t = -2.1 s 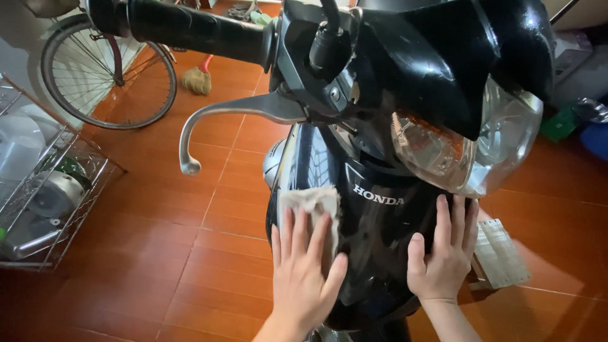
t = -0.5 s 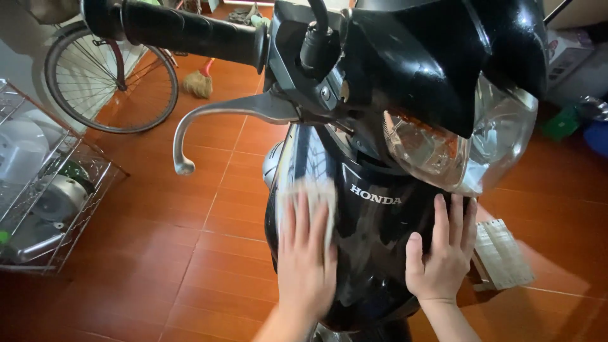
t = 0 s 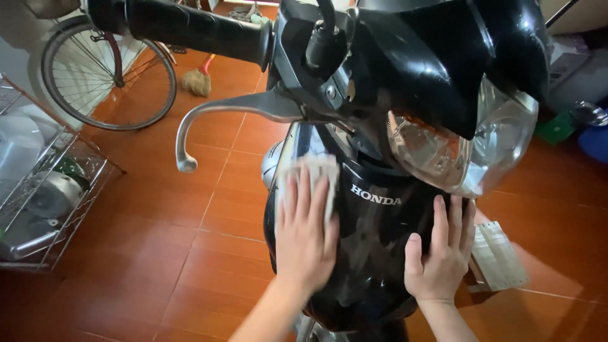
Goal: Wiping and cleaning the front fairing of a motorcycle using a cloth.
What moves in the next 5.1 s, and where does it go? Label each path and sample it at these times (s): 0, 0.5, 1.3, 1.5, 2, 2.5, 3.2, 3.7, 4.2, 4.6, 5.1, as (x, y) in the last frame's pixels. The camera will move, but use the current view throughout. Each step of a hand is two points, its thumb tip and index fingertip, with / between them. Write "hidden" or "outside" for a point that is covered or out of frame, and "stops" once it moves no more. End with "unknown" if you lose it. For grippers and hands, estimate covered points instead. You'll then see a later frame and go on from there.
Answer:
beige cleaning cloth: (310, 182) (308, 219) (320, 184) (319, 148) (319, 144) (318, 148) (308, 221) (281, 237) (292, 274) (208, 227) (320, 229)
left hand: (334, 217)/(325, 177) (309, 208)/(308, 179) (332, 213)/(318, 166) (333, 160)/(327, 126) (335, 160)/(333, 129) (328, 172)/(325, 130) (323, 252)/(317, 208) (289, 250)/(270, 218) (295, 282)/(263, 257) (222, 234)/(208, 202) (364, 272)/(333, 221)

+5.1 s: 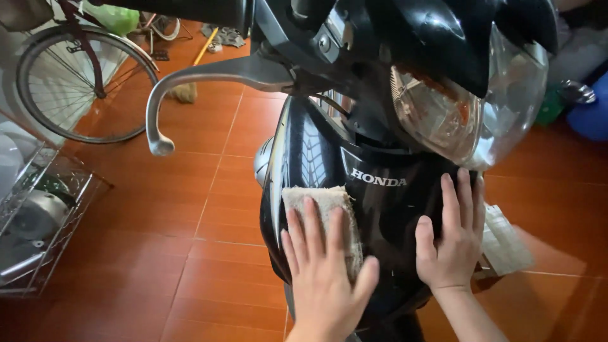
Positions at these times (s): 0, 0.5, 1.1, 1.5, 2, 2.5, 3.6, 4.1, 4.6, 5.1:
beige cleaning cloth: (323, 219) (311, 184) (315, 233) (303, 166) (307, 142) (318, 196) (304, 120) (306, 127) (317, 173) (307, 122)
left hand: (374, 261)/(336, 207) (336, 215)/(325, 175) (344, 273)/(330, 234) (328, 200)/(318, 157) (333, 165)/(321, 125) (346, 226)/(327, 183) (318, 137)/(312, 102) (324, 151)/(316, 111) (339, 204)/(326, 164) (327, 146)/(322, 114)
right hand: (427, 219)/(446, 178) (429, 219)/(448, 178) (426, 218)/(445, 177) (423, 218)/(439, 177) (421, 225)/(434, 183) stops

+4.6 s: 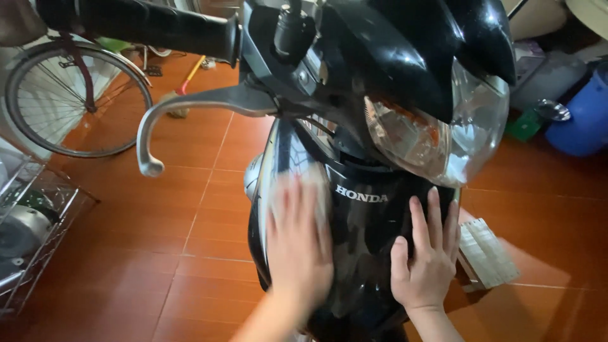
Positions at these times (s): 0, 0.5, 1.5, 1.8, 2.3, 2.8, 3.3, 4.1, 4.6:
beige cleaning cloth: (302, 192) (293, 144) (304, 218) (298, 212) (289, 147) (288, 150) (286, 169) (312, 204) (307, 215)
left hand: (323, 222)/(311, 183) (311, 167)/(307, 136) (328, 255)/(315, 213) (323, 249)/(311, 208) (316, 166)/(307, 133) (313, 175)/(306, 142) (310, 195)/(306, 159) (333, 230)/(328, 189) (329, 235)/(326, 201)
right hand: (403, 241)/(414, 200) (403, 240)/(413, 200) (402, 240)/(416, 199) (405, 240)/(417, 201) (404, 242)/(418, 202) (402, 240)/(415, 203) (402, 249)/(414, 211) (389, 254)/(414, 212) (385, 260)/(413, 218)

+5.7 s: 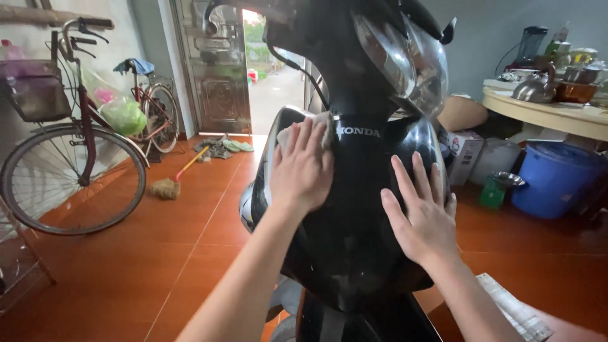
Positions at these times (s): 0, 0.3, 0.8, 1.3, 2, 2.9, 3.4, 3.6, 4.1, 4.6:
beige cleaning cloth: (306, 135) (328, 193) (333, 194) (323, 182) (306, 129) (362, 211) (366, 215) (363, 153) (363, 148) (368, 154)
left hand: (328, 150)/(323, 122) (347, 228)/(352, 182) (347, 231)/(354, 181) (342, 211)/(344, 173) (319, 147)/(309, 119) (383, 257)/(392, 210) (389, 255)/(396, 213) (388, 183)/(388, 152) (394, 174)/(388, 139) (398, 178)/(393, 144)
right hand: (386, 191)/(394, 157) (386, 193)/(395, 159) (389, 194)/(394, 160) (388, 193)/(395, 159) (386, 196)/(392, 161) (439, 194)/(431, 158) (412, 198)/(410, 165) (409, 202)/(410, 166) (413, 196)/(412, 166) (424, 194)/(415, 168)

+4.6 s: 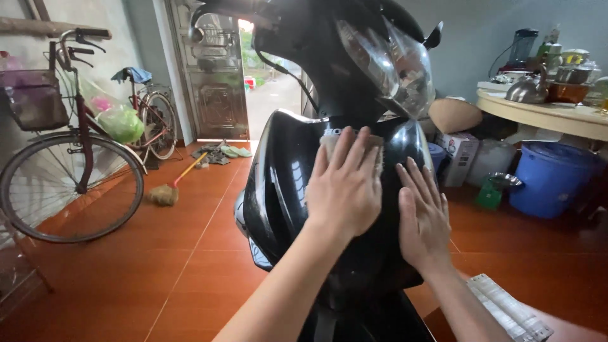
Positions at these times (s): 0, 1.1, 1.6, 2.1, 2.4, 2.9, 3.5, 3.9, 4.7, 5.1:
beige cleaning cloth: (351, 152) (386, 172) (380, 208) (401, 151) (422, 214) (497, 223) (425, 200) (420, 175) (409, 185) (411, 176)
left hand: (381, 174)/(377, 142) (306, 172)/(296, 152) (305, 174)/(296, 153) (305, 175)/(297, 153) (307, 174)/(300, 153) (306, 174)/(299, 153) (305, 175)/(299, 153) (305, 174)/(296, 153) (317, 180)/(309, 148) (319, 188)/(314, 152)
right hand: (406, 189)/(399, 165) (363, 180)/(396, 153) (363, 225)/(395, 173) (393, 158)/(410, 132) (424, 197)/(419, 196) (520, 208)/(511, 191) (418, 215)/(432, 181) (406, 178)/(431, 157) (392, 194)/(412, 159) (405, 191)/(422, 155)

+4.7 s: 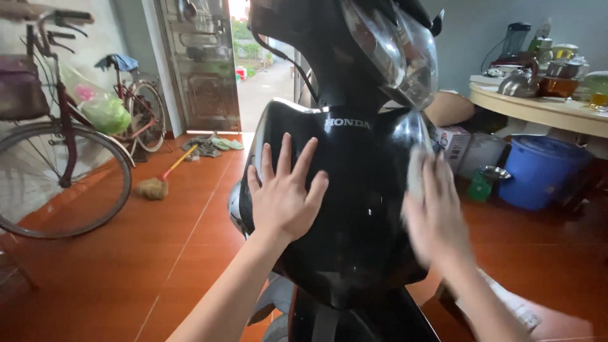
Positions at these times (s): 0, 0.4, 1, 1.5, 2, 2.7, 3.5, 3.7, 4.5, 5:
beige cleaning cloth: (418, 179) (420, 169) (416, 251) (393, 258) (396, 238) (418, 192) (425, 162) stops
right hand: (400, 188)/(420, 152) (414, 185)/(430, 148) (398, 262)/(445, 236) (359, 294)/(410, 248) (356, 265)/(399, 225) (414, 199)/(433, 164) (419, 177)/(434, 148) (420, 180)/(434, 151) stops

